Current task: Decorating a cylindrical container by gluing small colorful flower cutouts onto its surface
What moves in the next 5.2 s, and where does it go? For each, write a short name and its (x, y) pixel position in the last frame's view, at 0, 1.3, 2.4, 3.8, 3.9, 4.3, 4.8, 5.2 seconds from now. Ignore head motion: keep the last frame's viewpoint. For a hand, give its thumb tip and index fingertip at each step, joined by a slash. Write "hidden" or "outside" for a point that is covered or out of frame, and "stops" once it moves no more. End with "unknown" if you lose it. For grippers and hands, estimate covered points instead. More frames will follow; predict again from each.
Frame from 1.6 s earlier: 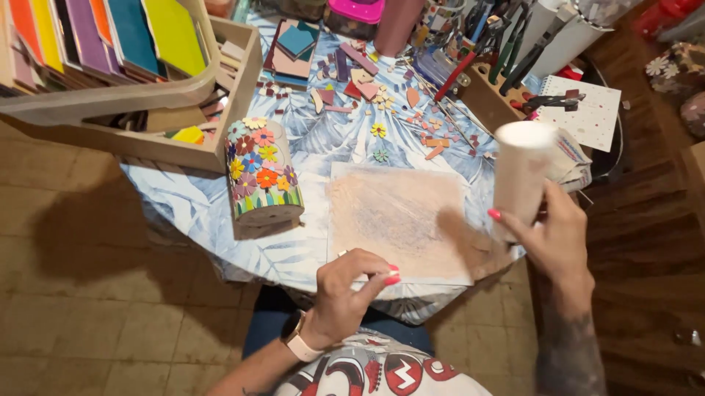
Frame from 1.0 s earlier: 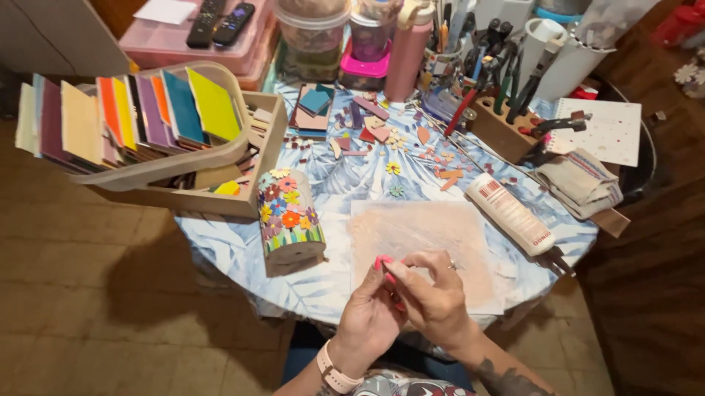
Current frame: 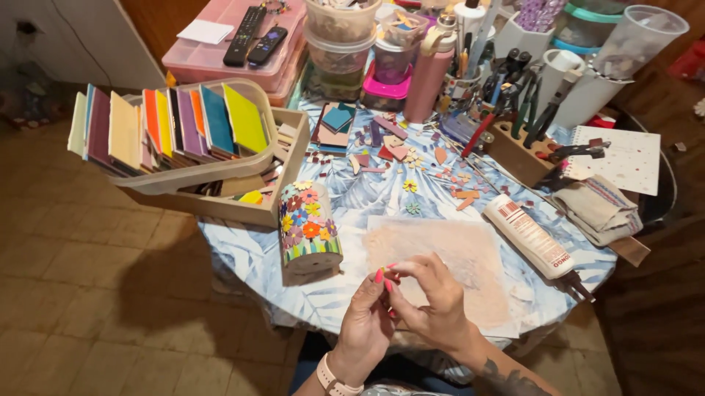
tiny pale petal piece: (386, 274) (386, 270) (346, 224) (327, 198) (325, 201) (323, 202) stops
left hand: (378, 276)/(387, 276) (381, 280)/(384, 281) (329, 257)/(355, 254) (276, 275)/(294, 272) (278, 275)/(296, 273) (277, 267)/(296, 268) stops
right hand: (390, 283)/(394, 267) (391, 284)/(390, 265) (349, 226)/(346, 219) (338, 203)/(331, 192) (334, 204)/(329, 196) (325, 207)/(325, 201) stops

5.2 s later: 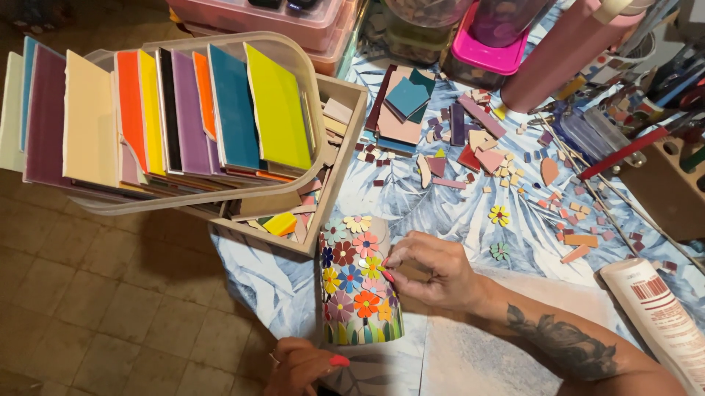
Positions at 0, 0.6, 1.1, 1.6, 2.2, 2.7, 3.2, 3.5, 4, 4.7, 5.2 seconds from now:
cylindrical container with colorful flowers: (360, 280) (360, 280) (360, 280) (360, 280) (360, 280) (360, 280) (360, 280) (359, 283) (397, 313) (475, 352) (395, 323)
left hand: (313, 386)/(341, 363) (308, 391)/(334, 365) (305, 391)/(338, 361) (356, 388)/(307, 294) outside outside outside (295, 311)/(315, 279) outside/(348, 316) outside/(516, 359) (350, 348)/(376, 305)
right hand: (388, 274)/(387, 264) (386, 275)/(387, 265) (405, 309)/(370, 265) (400, 319)/(368, 267) outside outside outside/(530, 367) (435, 280)/(403, 244) (484, 298)/(447, 247) outside/(557, 314) outside/(500, 383)

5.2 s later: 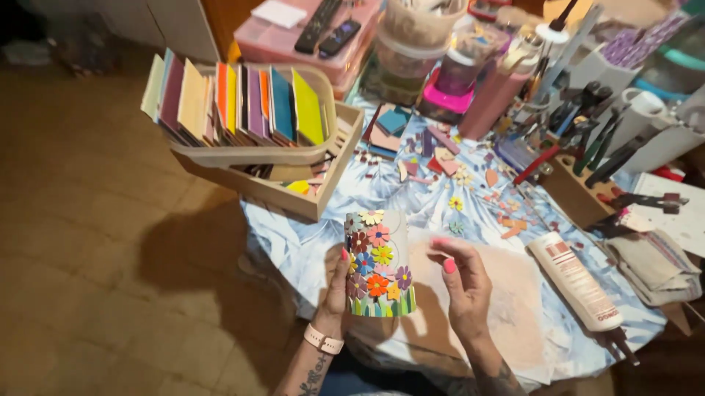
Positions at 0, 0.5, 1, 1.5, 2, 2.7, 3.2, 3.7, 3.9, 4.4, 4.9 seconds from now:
cylindrical container with colorful flowers: (378, 264) (373, 280) (370, 286) (372, 289) (377, 282) stops
left hand: (346, 255)/(365, 240) (341, 265)/(364, 253) (339, 270)/(358, 271) (340, 276)/(345, 296) (340, 267)/(347, 257) (344, 265)/(348, 263) (342, 262)/(353, 256) (341, 263)/(354, 257) (342, 261)/(349, 259) (341, 261)/(360, 253) (342, 262)/(359, 256)
right hand: (446, 263)/(441, 243) (397, 262)/(395, 260) (396, 256)/(390, 253) (398, 257)/(390, 253) (389, 269)/(390, 259) (389, 268)/(389, 259) (389, 266)/(390, 257) (394, 260)/(393, 255) (391, 260)/(389, 252) (386, 264)/(386, 256) (385, 262)/(387, 256)

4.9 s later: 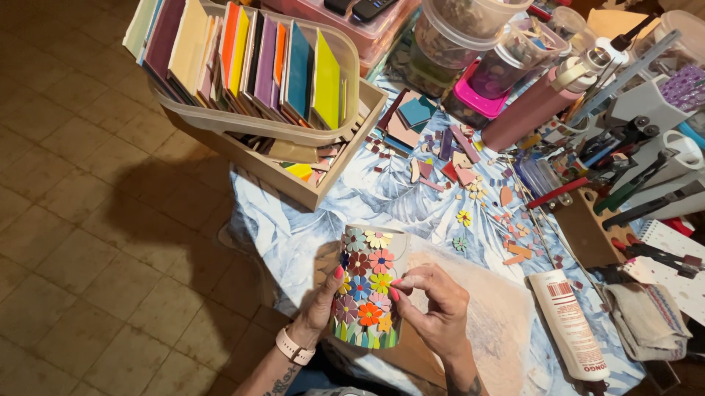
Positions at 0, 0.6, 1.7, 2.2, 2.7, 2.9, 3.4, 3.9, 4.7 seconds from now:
left hand: (340, 272)/(357, 262) (340, 271)/(358, 259) (342, 272)/(349, 256) (341, 273)/(349, 263) (344, 273)/(356, 257) (345, 278)/(374, 262) (343, 277)/(371, 261) (341, 276)/(369, 256) (345, 277)/(383, 265)
right hand: (394, 290)/(397, 284) (394, 290)/(396, 284) (400, 288)/(403, 279) (401, 288)/(403, 280) (408, 284)/(405, 277) (410, 284)/(405, 278) (424, 274)/(416, 276) (419, 362)/(398, 305) (418, 336)/(393, 299)

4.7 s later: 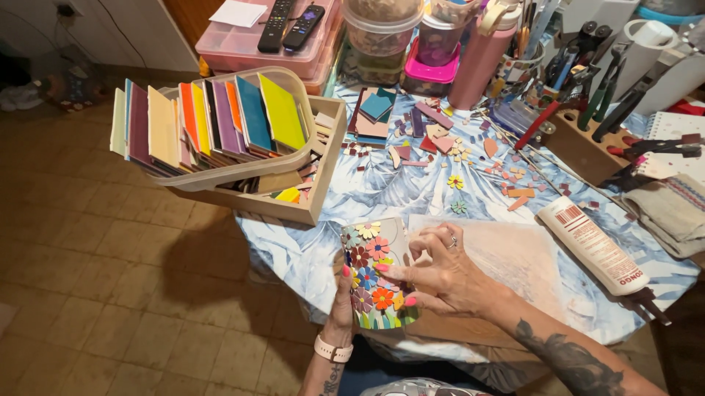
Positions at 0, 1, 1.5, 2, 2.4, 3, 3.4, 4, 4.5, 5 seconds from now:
left hand: (347, 270)/(383, 250) (342, 269)/(367, 247) (341, 268)/(366, 246) (341, 267)/(368, 246) (344, 269)/(373, 250) (339, 272)/(364, 251) (344, 272)/(368, 256) stops
right hand: (411, 297)/(384, 274) (514, 328)/(514, 362) (479, 332)/(483, 364) (473, 338)/(483, 362) (471, 340)/(480, 364) stops

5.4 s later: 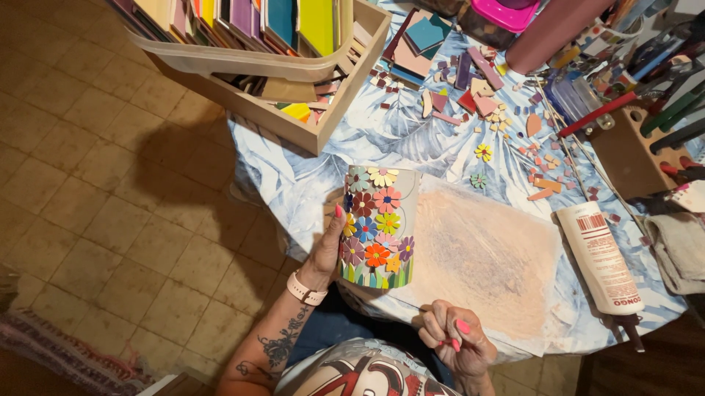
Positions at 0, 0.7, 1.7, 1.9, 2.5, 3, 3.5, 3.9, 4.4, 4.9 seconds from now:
cylindrical container with colorful flowers: (378, 228) (376, 227) (370, 218) (371, 191) (353, 167) (350, 167) (350, 165) (354, 171) (357, 174) (351, 175)
left hand: (339, 209)/(369, 199) (341, 202)/(377, 192) (316, 196)/(363, 187) (331, 239)/(315, 160) (353, 219)/(314, 161) (352, 217)/(312, 162) (352, 219)/(310, 161) (350, 223)/(314, 168) stops
right hand: (456, 323)/(457, 345) (452, 146)/(417, 153) (398, 165)/(378, 172) (396, 151)/(375, 150) (373, 129)/(354, 130) (369, 128)/(351, 132) (380, 109)/(362, 110) (481, 158)/(458, 154) (485, 199)/(466, 191) (382, 143)/(360, 135)

